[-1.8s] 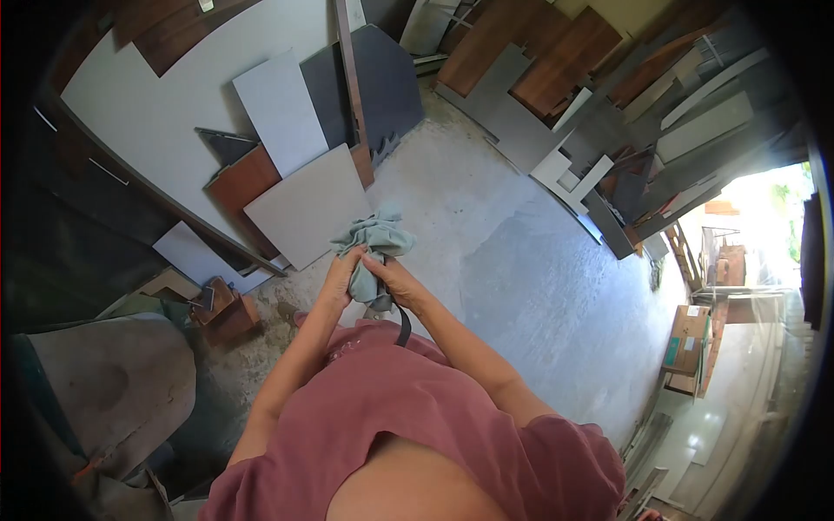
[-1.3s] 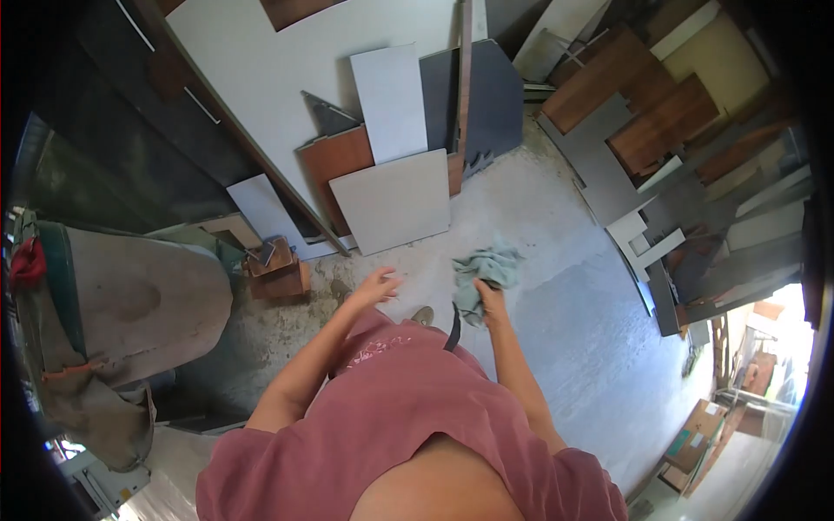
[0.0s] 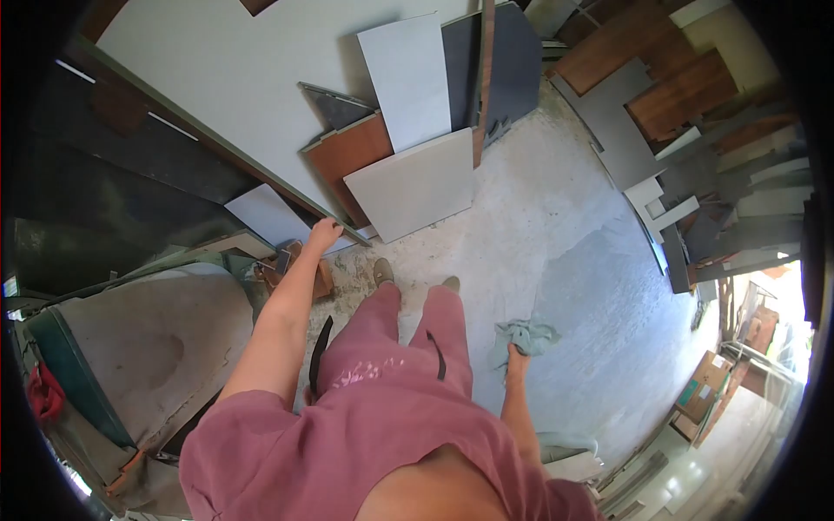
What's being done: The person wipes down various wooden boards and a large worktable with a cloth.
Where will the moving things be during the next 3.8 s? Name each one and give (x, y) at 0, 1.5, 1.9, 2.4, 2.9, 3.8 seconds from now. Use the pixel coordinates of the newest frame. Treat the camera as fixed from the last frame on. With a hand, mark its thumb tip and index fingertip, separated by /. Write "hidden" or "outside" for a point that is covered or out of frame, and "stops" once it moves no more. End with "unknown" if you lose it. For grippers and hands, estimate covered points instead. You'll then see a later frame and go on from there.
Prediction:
pale blue-green cloth: (524, 339) (486, 177) (384, 240) (477, 185) (440, 189) (361, 246)
plain beige board: (414, 185) (424, 190) (436, 188) (426, 189) (448, 182) (437, 200)
left hand: (341, 230)/(334, 221) (413, 182)/(411, 177) (416, 183)/(412, 178) (416, 180)/(412, 177) (414, 177)/(410, 182) (424, 207)/(419, 200)
right hand: (509, 343)/(519, 338) (475, 176)/(481, 175) (393, 231)/(398, 232) (471, 184)/(470, 185) (427, 188)/(431, 189) (352, 250)/(360, 245)

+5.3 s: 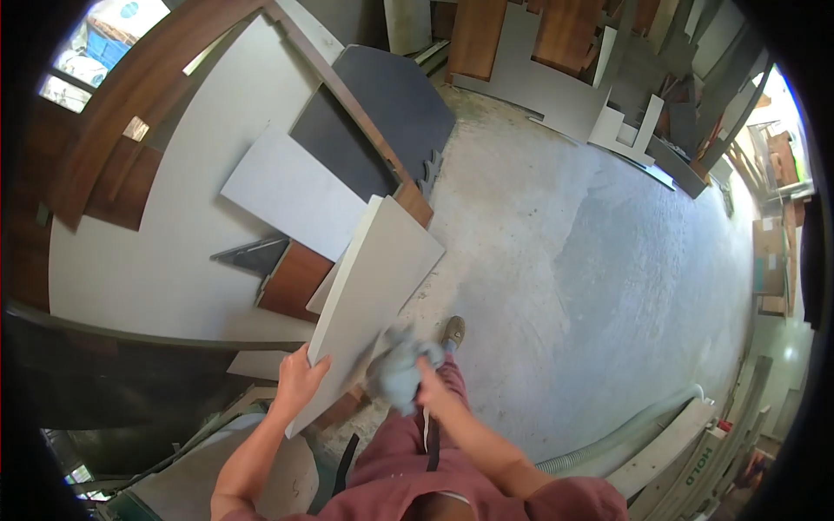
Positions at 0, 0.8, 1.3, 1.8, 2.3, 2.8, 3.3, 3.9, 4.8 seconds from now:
pale blue-green cloth: (401, 369) (591, 382) (643, 256) (654, 200) (657, 166) (652, 146) (649, 140) (636, 107) (585, 114)
plain beige board: (371, 297) (390, 293) (472, 176) (518, 94) (512, 83) (507, 68) stops
left hand: (328, 360)/(320, 350) (371, 323)/(355, 321) (488, 138)/(472, 134) (527, 54)/(527, 53) (520, 46)/(523, 47) (511, 30)/(511, 32) (518, 29)/(516, 29) (529, 106)/(523, 111) (549, 311)/(550, 313)
right hand: (417, 355)/(404, 357) (599, 370)/(590, 368) (652, 249)/(640, 248) (666, 198)/(654, 200) (664, 162)/(656, 170) (659, 142)/(652, 150) (656, 136)/(648, 144) (637, 94)/(634, 102) (588, 115)/(580, 114)

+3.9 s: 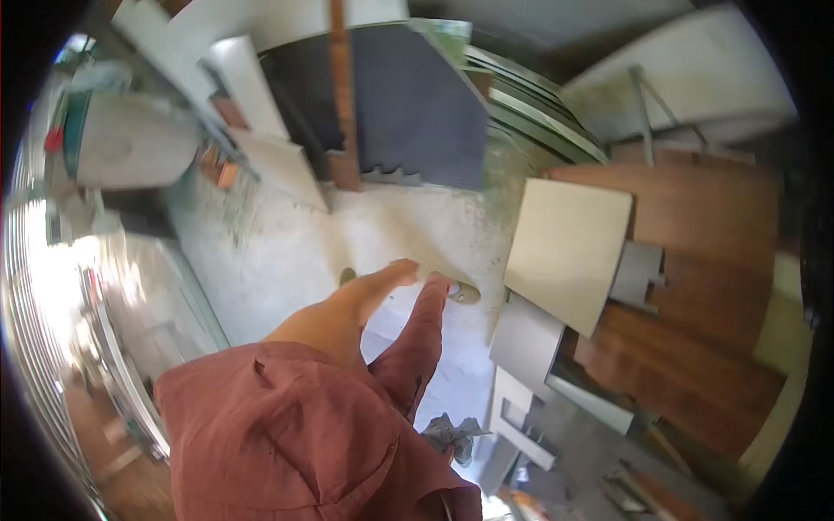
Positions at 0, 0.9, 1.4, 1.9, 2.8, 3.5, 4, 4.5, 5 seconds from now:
pale blue-green cloth: (452, 436) (340, 350) (267, 288) (233, 329) (208, 331) (228, 198) (245, 227) (143, 189) (161, 207)
beige board with two round hinge holes: (283, 169) (283, 169) (283, 169) (280, 162) (286, 179) (248, 199) (195, 176) (188, 153) (182, 171)
left hand: (415, 281)/(412, 274) (217, 305)/(221, 307) (184, 214)/(188, 213) (217, 142)/(221, 137) (244, 164)/(251, 158) (198, 201)/(202, 193) (143, 191)/(148, 185) (140, 175)/(145, 169) (136, 187)/(141, 180)
right hand: (470, 444)/(468, 436) (331, 353)/(347, 345) (261, 284)/(277, 278) (227, 327)/(240, 327) (204, 327)/(214, 332) (223, 209)/(230, 203) (238, 221)/(248, 223) (133, 206)/(143, 195) (152, 207)/(168, 203)

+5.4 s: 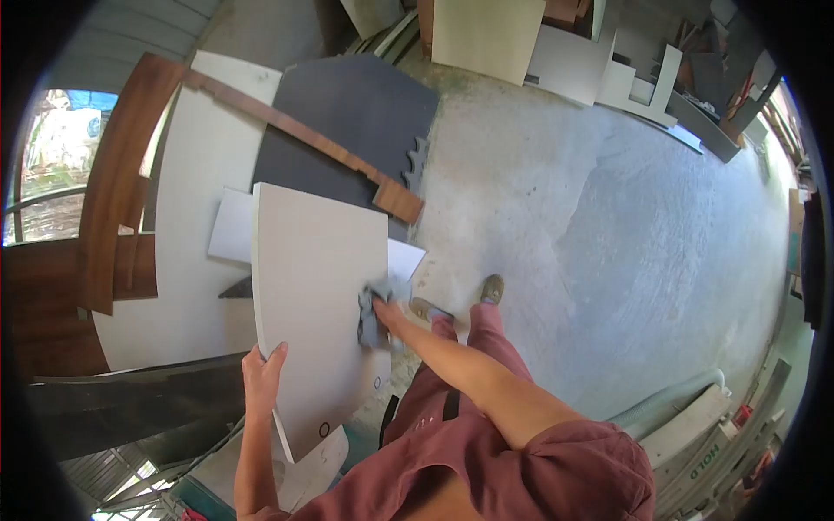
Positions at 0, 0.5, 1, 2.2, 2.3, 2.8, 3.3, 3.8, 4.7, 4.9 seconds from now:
pale blue-green cloth: (374, 317) (543, 222) (636, 238) (622, 112) (624, 114) (613, 106) (616, 105) (609, 80) (457, 128) (423, 160)
beige board with two round hinge holes: (319, 300) (389, 166) (463, 66) (467, 37) (468, 37) (471, 27) stops
left hand: (281, 344)/(280, 344) (336, 184)/(327, 183) (461, 32)/(457, 31) (462, 7)/(467, 5) (463, 7)/(467, 5) outside (468, 14)/(467, 13) (450, 150)/(451, 151) (434, 348)/(447, 354) (384, 358)/(393, 359)
right hand: (375, 295)/(376, 288) (551, 212)/(537, 213) (644, 227)/(634, 228) (627, 107)/(622, 116) (629, 109)/(622, 118) (618, 100)/(614, 111) (626, 98)/(621, 113) (611, 72)/(609, 82) (446, 129)/(448, 120) (411, 168)/(423, 159)

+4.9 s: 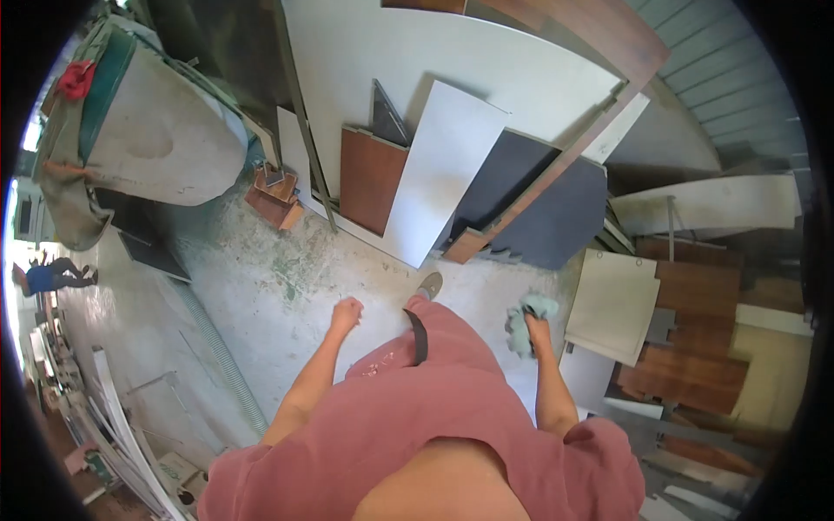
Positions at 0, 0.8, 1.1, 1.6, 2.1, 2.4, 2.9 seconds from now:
pale blue-green cloth: (529, 322) (489, 113) (418, 183) (495, 142) (398, 196) (463, 64) (365, 175)
left hand: (362, 304)/(361, 310) (435, 79)/(438, 72) (442, 88)/(442, 87) (440, 83)/(443, 82) (441, 84)/(441, 82) (339, 110)/(339, 103) (296, 313)/(294, 314)
right hand: (525, 316)/(527, 317) (484, 136)/(494, 117) (418, 195)/(417, 187) (483, 151)/(506, 153) (402, 189)/(414, 191) (445, 77)/(465, 68) (378, 183)/(381, 170)

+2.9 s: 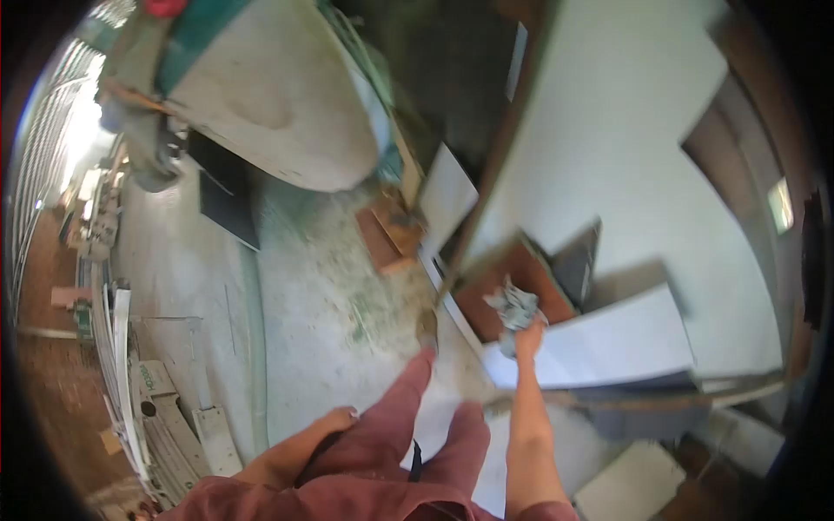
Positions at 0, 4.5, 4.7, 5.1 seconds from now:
pale blue-green cloth: (513, 309) (511, 205) (510, 278) outside
left hand: (359, 419)/(356, 412) (461, 119)/(537, 142) (463, 194)/(546, 222) outside

